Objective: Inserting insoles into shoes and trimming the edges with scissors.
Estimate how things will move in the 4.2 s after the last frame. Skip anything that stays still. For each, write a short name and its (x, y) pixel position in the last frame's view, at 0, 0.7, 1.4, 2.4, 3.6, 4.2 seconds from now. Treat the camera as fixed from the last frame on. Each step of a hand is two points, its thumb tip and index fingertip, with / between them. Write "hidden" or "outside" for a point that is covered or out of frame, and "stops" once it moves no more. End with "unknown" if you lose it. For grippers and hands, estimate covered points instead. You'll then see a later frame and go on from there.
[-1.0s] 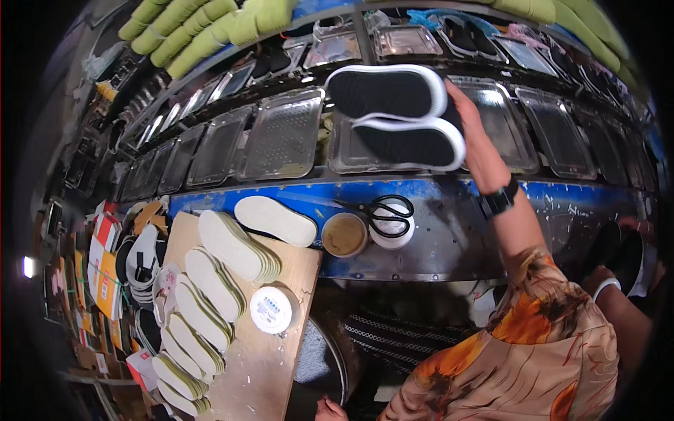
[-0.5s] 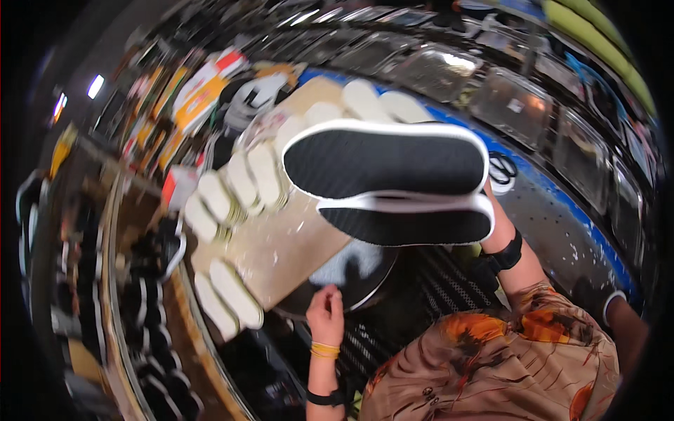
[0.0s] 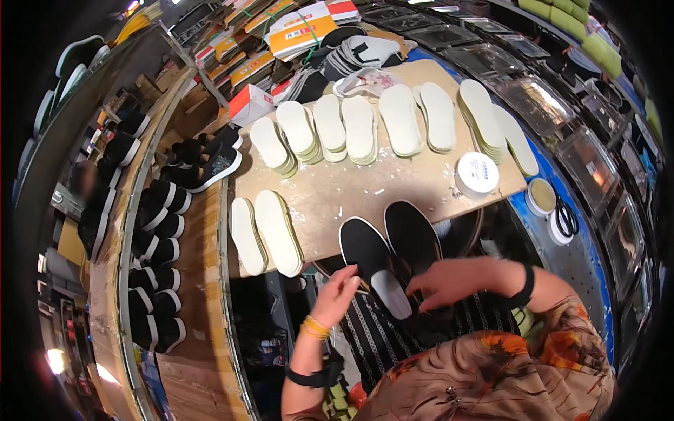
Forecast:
white and green insole: (268, 142) (270, 139) (269, 151) (395, 302) (379, 273) (387, 290)
white and green insole: (295, 126) (296, 126) (400, 75) (449, 321) (432, 281) hidden
left hand: (360, 283)/(353, 267) (287, 165)/(280, 156) (231, 179)/(239, 173) (402, 328)/(402, 308) (390, 311)/(383, 280) (393, 282)/(387, 257)
right hand: (423, 305)/(416, 291) (309, 150)/(306, 141) (463, 73)/(464, 61) (465, 362)/(457, 359) (440, 284)/(439, 280) (429, 281)/(422, 271)

